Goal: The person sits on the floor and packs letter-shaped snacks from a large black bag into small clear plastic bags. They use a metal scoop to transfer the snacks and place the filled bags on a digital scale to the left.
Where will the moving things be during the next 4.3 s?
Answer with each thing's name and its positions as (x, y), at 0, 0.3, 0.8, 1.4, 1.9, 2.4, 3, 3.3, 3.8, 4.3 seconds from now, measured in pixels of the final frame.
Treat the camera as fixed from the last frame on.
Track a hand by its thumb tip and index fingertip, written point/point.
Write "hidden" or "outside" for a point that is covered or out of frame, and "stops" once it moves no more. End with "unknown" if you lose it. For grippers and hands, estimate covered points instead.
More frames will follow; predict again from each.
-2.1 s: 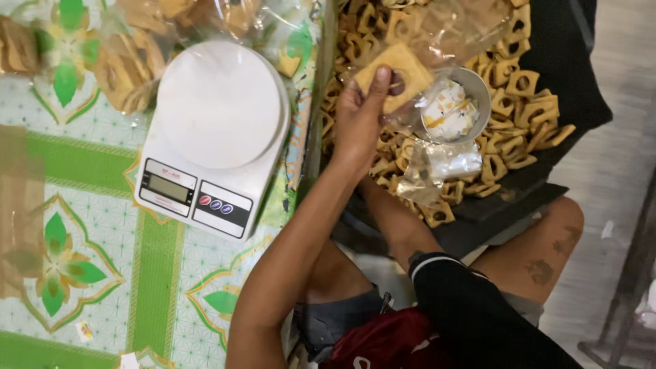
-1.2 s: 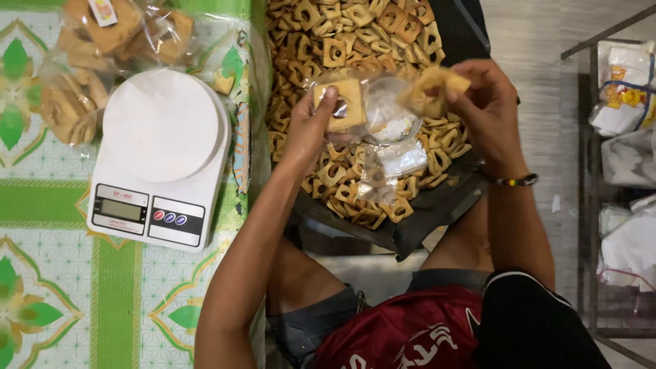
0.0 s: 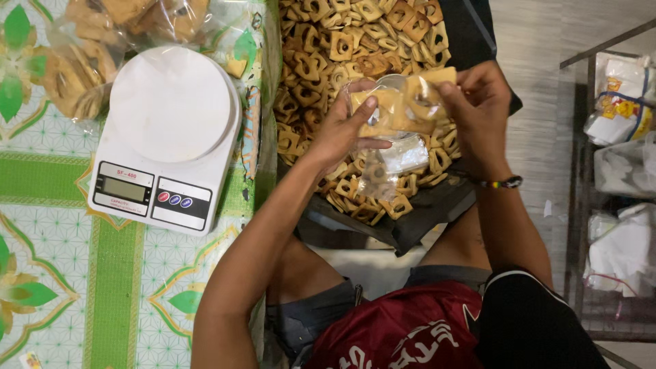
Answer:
clear plastic snack bag: (387, 107) (376, 96) (358, 105) (343, 92) (341, 93) (345, 96) (372, 116) (371, 114) (188, 57) (43, 167)
square biscuits with holes: (428, 92) (405, 87) (349, 104) hidden hidden hidden hidden hidden hidden hidden
left hand: (374, 96)/(374, 84) (374, 97)/(359, 79) (345, 80)/(351, 81) (322, 74)/(325, 84) (323, 73)/(325, 82) (326, 75)/(329, 81) (357, 85)/(381, 107) (353, 82)/(380, 103) (315, 72)/(337, 73) (314, 84)/(327, 88)
right hand: (449, 82)/(459, 85) (416, 91)/(421, 91) (403, 98)/(405, 102) (371, 105)/(379, 100) (388, 96)/(385, 93) (400, 99)/(404, 95) (411, 102)/(415, 110) (391, 107)/(385, 104) (162, 6)/outside (138, 111)/(124, 98)

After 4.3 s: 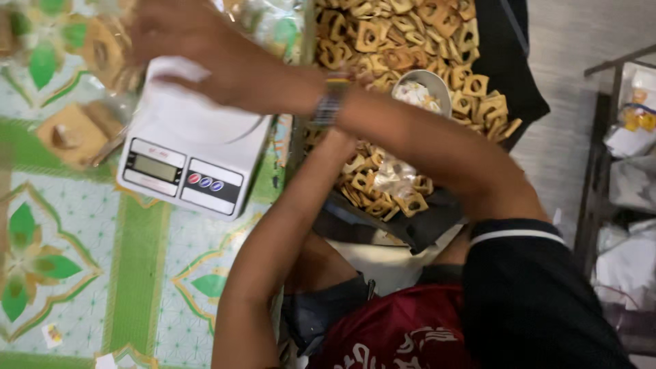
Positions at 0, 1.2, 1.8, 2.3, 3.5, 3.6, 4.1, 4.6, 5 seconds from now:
clear plastic snack bag: hidden (395, 165) (368, 159) (356, 154) (413, 142) (411, 143) (409, 145) (403, 125) (389, 108)
left hand: (340, 69)/(352, 74) (349, 78)/(349, 76) (393, 130)/(397, 109) (385, 94)/(381, 78) (411, 120)/(407, 110) (409, 108)/(405, 110) (407, 122)/(405, 114) (399, 108)/(399, 89) (358, 88)/(357, 88)
right hand: (176, 82)/(163, 68) (392, 170)/(388, 162) (373, 165)/(379, 152) (366, 152)/(366, 145) (445, 104)/(444, 123) (454, 100)/(453, 118) (443, 127)/(426, 126) (436, 119)/(416, 118) (478, 82)/(479, 68)

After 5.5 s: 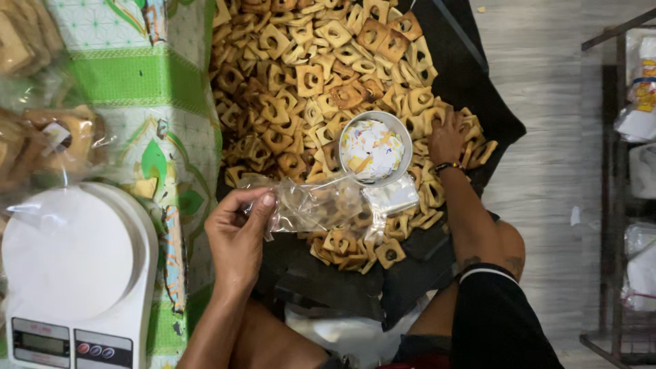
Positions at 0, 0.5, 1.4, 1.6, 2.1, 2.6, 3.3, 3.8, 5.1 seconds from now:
clear plastic snack bag: (313, 206) (317, 203) (344, 201) (353, 187) (316, 207) (318, 203) (317, 186) (327, 185) (317, 200)
stack of square biscuits: (441, 115) (422, 108) (394, 211) (401, 203) (403, 190) (374, 213) (367, 184) (351, 182) (316, 193)
left hand: (270, 197)/(272, 194) (275, 192)/(277, 189) (307, 187)/(311, 181) (308, 185)/(313, 180) (308, 213)/(260, 176) (314, 196)/(335, 186) (310, 184)/(304, 158) (301, 182)/(318, 172) (294, 188)/(317, 168)
right hand: (426, 129)/(431, 110) (424, 117)/(421, 112) (415, 209)/(405, 156) (422, 199)/(424, 159) (429, 178)/(409, 146) (392, 213)/(375, 168) (391, 193)/(390, 151) (378, 171)/(386, 161) (357, 235)/(354, 231)

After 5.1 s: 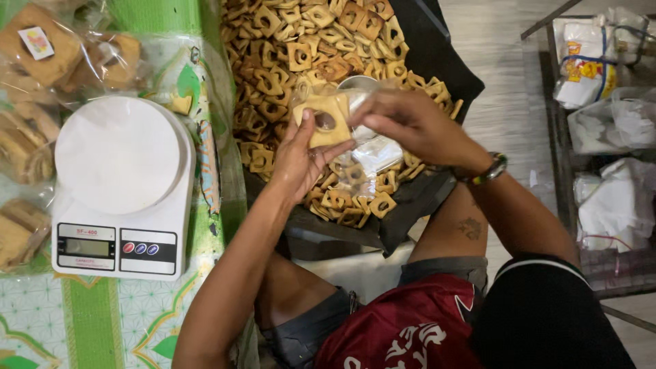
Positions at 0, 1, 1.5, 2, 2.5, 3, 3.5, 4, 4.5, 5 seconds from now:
clear plastic snack bag: (328, 115) (323, 113) (329, 116) (334, 123) (328, 116) (293, 97) (304, 102) (319, 111) (329, 113) (327, 112)
stack of square biscuits: (323, 121) (314, 117) (315, 120) (322, 128) (318, 119) (284, 103) (294, 109) (306, 114) (317, 117) (314, 115)
pale square biscuit: hidden (416, 86) (364, 113) (332, 121) hidden hidden hidden hidden hidden hidden
browned square biscuit: hidden hidden hidden hidden hidden hidden hidden (379, 102) (373, 105) (390, 159)
left hand: (306, 111)/(321, 103) (286, 105)/(301, 90) (303, 104)/(303, 84) (308, 107)/(311, 96) (300, 101)/(313, 93) (268, 90)/(274, 90) (275, 93)/(284, 95) (297, 97)/(299, 96) (308, 99)/(312, 95) (293, 91)/(294, 98)
right hand: (368, 123)/(364, 126) (424, 85)/(428, 80) (389, 113)/(389, 101) (370, 127)/(363, 129) (364, 118)/(361, 116) (365, 103)/(357, 95) (304, 140)/(306, 129) (391, 105)/(396, 77) (390, 110)/(402, 95) (400, 152)/(387, 107)

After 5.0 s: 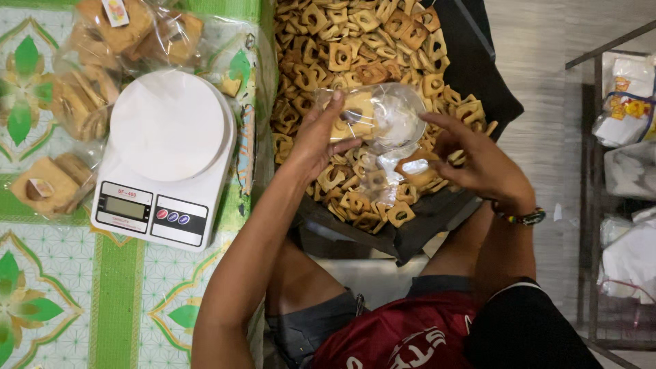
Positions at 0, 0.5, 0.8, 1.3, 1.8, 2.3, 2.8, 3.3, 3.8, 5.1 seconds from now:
clear plastic snack bag: (364, 115) (365, 114) (368, 119) (369, 120) (371, 117) (374, 113) (376, 111) (369, 119) (342, 102) (368, 139)
stack of square biscuits: (351, 116) (349, 116) (355, 121) (347, 120) (346, 121) (344, 118) (350, 115) (351, 121) (332, 106) (365, 143)
browned square biscuit: (420, 169) (471, 109) (414, 129) (392, 121) (389, 114) (387, 112) (378, 110) (363, 120) hidden hidden
left hand: (335, 90)/(333, 97) (337, 92)/(348, 101) (345, 97)/(354, 101) (363, 109)/(357, 100) (354, 100)/(352, 96) (320, 94)/(360, 77) (322, 91)/(354, 83) (358, 104)/(351, 97) (315, 89)/(328, 93) (356, 103)/(379, 123)
right hand: (432, 163)/(425, 117) (478, 119)/(492, 97) (430, 138)/(440, 110) (427, 126)/(423, 123) (423, 118)/(424, 117) (439, 115)/(437, 118) (431, 110)/(435, 115) (426, 120)/(429, 123) (429, 78)/(427, 81) (388, 123)/(379, 120)

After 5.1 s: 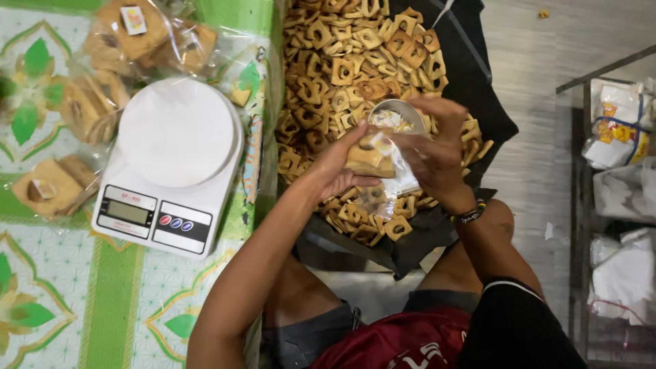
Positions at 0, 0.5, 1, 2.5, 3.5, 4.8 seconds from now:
clear plastic snack bag: (374, 154) (356, 113) (215, 23) (168, 56) stops
clear plastic snack bag: hidden hidden hidden (391, 183) (383, 168) (334, 90)
stack of square biscuits: (370, 158) (349, 124) (214, 21) (164, 58) stops
small paper label: (381, 145) (346, 109) hidden hidden hidden hidden
left hand: (361, 118)/(382, 138) (324, 96)/(367, 108) (298, 105)/(317, 110) (387, 179)/(391, 155) (375, 143)/(369, 143) (303, 100)/(308, 107)
right hand: (392, 139)/(384, 136) (367, 110)/(362, 93) (239, 17)/(250, 24) (414, 179)/(392, 175) (412, 160)/(403, 159) (273, 155)/(273, 150)

